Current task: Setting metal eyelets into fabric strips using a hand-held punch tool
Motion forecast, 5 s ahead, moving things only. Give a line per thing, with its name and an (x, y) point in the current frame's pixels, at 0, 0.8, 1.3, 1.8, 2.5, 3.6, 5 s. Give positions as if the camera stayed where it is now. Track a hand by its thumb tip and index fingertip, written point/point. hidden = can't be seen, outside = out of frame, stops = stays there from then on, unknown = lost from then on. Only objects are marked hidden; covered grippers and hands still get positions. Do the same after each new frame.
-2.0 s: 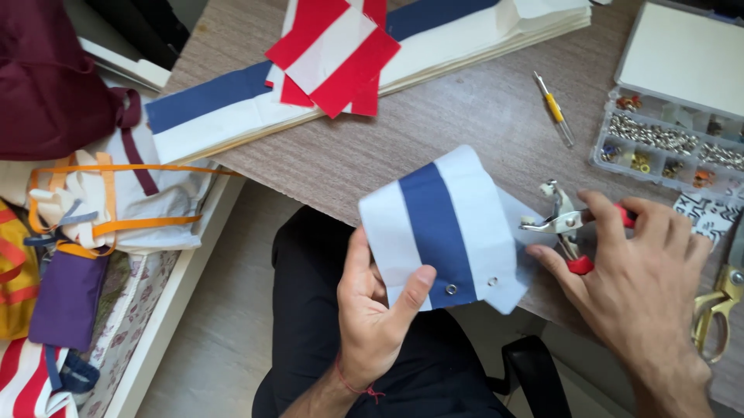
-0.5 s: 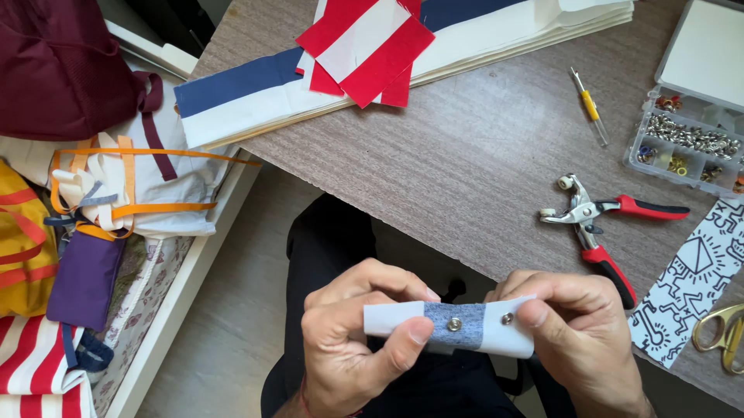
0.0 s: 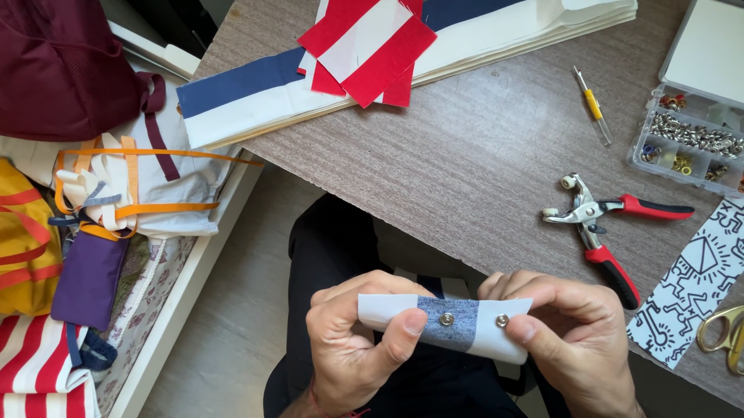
white fabric strip with blue center stripe: (446, 324) (452, 314) (454, 320) (457, 330) (473, 319) (469, 306) (393, 273)
red-handled eyelet punch pliers: (587, 212) (587, 212) (587, 212) (587, 212) (587, 212) (587, 212) (577, 247)
left hand: (422, 311)/(426, 316) (453, 337)/(400, 275) (444, 363)/(410, 309) (443, 368)/(406, 313) (451, 334)/(446, 331) (452, 319)/(435, 307) (422, 277)/(420, 276)
right hand: (515, 322)/(505, 323) (499, 324)/(500, 315) (506, 350)/(503, 331) (509, 358)/(511, 338) (519, 376)/(515, 358) (479, 349)/(503, 333) (567, 297)/(581, 225)

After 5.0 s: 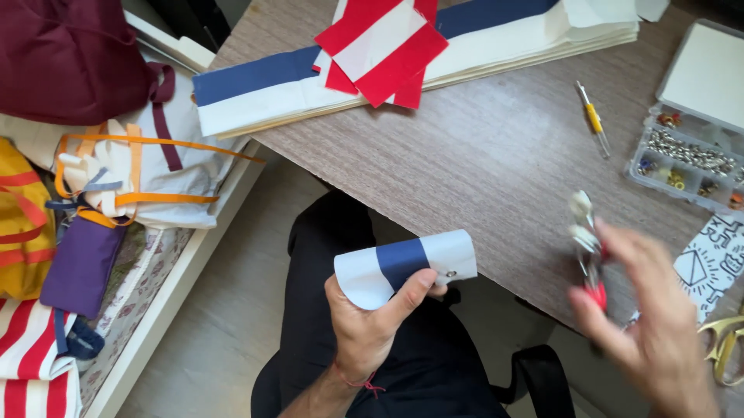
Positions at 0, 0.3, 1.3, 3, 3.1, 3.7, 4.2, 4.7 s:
white fabric strip with blue center stripe: (403, 265) (410, 266) (420, 270) hidden hidden hidden (433, 303) (433, 289)
red-handled eyelet punch pliers: (587, 246) (490, 334) (472, 310) (507, 325) (508, 323) (514, 318) (508, 294) (507, 352)
left hand: (432, 270)/(430, 269) (444, 274)/(437, 279) (457, 279)/(434, 280) unknown
right hand: (571, 298)/(588, 228) (471, 354)/(454, 308) (445, 306)/(454, 296) (571, 325)/(527, 346) (551, 346)/(513, 343) (531, 341)/(509, 343) (506, 325)/(469, 336) (451, 352)/(448, 292)

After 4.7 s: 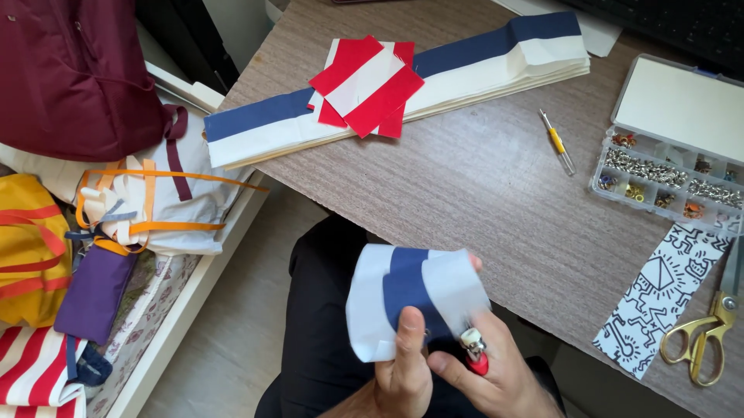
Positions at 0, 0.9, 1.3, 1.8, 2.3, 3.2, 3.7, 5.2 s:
white fabric strip with blue center stripe: (413, 297) (367, 303) (368, 291) (385, 305) (395, 324) (369, 364) (395, 333) (438, 343)
red-handled eyelet punch pliers: (474, 348) (518, 257) (525, 242) (539, 229) stops
left hand: (413, 312)/(418, 271) (395, 336)/(409, 314) (378, 336)/(422, 324) (415, 335)/(391, 274) (428, 344)/(409, 335) (391, 385)/(366, 354) (394, 360)/(397, 355) (401, 371)/(409, 370)
right hand: (432, 356)/(430, 302) (493, 281)/(534, 240) (498, 267)/(542, 230) (506, 251)/(558, 216) (490, 312)/(510, 256) (395, 364)/(393, 360) (418, 358)/(414, 354) (425, 393)/(424, 369)

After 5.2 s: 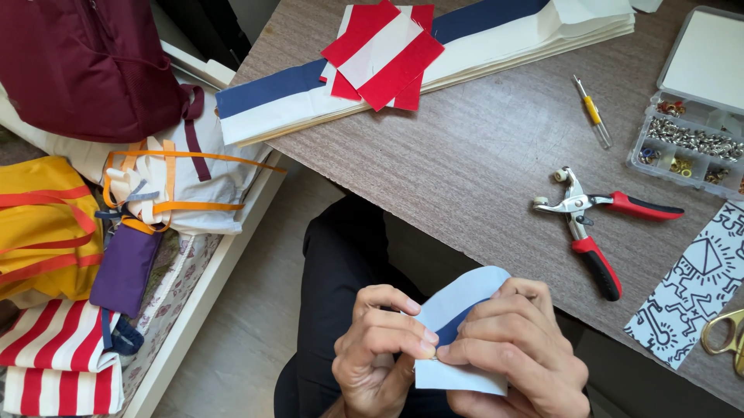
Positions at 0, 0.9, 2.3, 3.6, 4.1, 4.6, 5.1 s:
white fabric strip with blue center stripe: (458, 323) (436, 318) (461, 310) (447, 298) (456, 284) (412, 234) (440, 131)
left hand: (418, 350)/(426, 349) (430, 317)/(427, 315) (450, 353)/(450, 343) (420, 302)/(400, 267) (415, 298)/(389, 235) (369, 239)/(354, 225) (462, 30)/outside
right hand: (443, 374)/(443, 348) (441, 315)/(437, 315) (474, 367)/(502, 308) (477, 299)/(477, 298) (502, 270)/(497, 269) (661, 255)/(664, 235) outside

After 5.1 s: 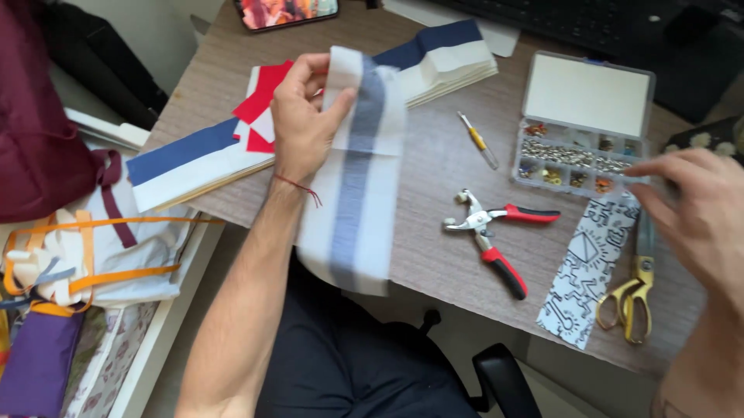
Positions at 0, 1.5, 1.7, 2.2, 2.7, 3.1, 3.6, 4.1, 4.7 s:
left hand: (355, 91)/(341, 65) (479, 170)/(482, 151) (530, 180)/(534, 162) (586, 168)/(582, 167) (577, 176)/(568, 167) (567, 176)/(560, 167) (565, 175)/(560, 163) (543, 176)/(546, 150) (543, 162)/(536, 164)
right hand: (630, 185)/(630, 172) (619, 154)/(615, 151) (620, 171)/(617, 163) (599, 179)/(604, 174) (596, 181)/(604, 176) (594, 180)/(600, 180) (590, 181)/(594, 180) (591, 190)/(598, 179) (597, 187)/(599, 185)

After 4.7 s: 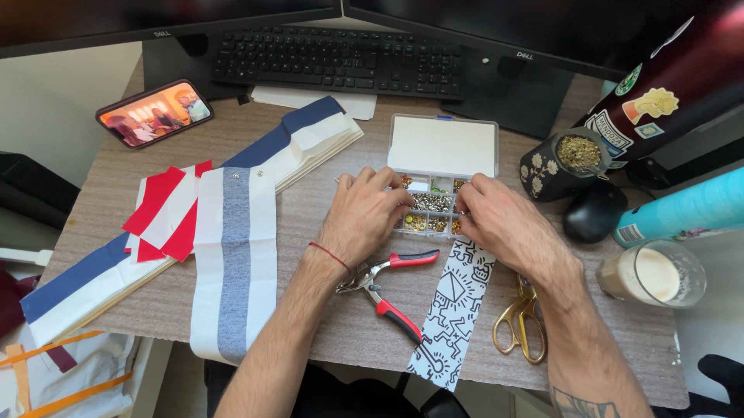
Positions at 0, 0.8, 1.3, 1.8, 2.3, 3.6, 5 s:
red-handled eyelet punch pliers: (367, 279) (367, 279) (367, 279) (367, 279) (367, 279) (367, 279) (361, 295)
left hand: (409, 207)/(407, 208) (416, 205)/(409, 205) (421, 203)/(421, 208) (412, 196)/(418, 199) (421, 196)/(427, 201) (379, 258)/(378, 250) (319, 363)/(290, 321)
right hand: (464, 218)/(466, 214) (468, 213)/(471, 213) (467, 210)/(465, 207) (471, 210)/(464, 207) (476, 205)/(470, 200) (470, 180)/(470, 174) (402, 308)/(382, 295)

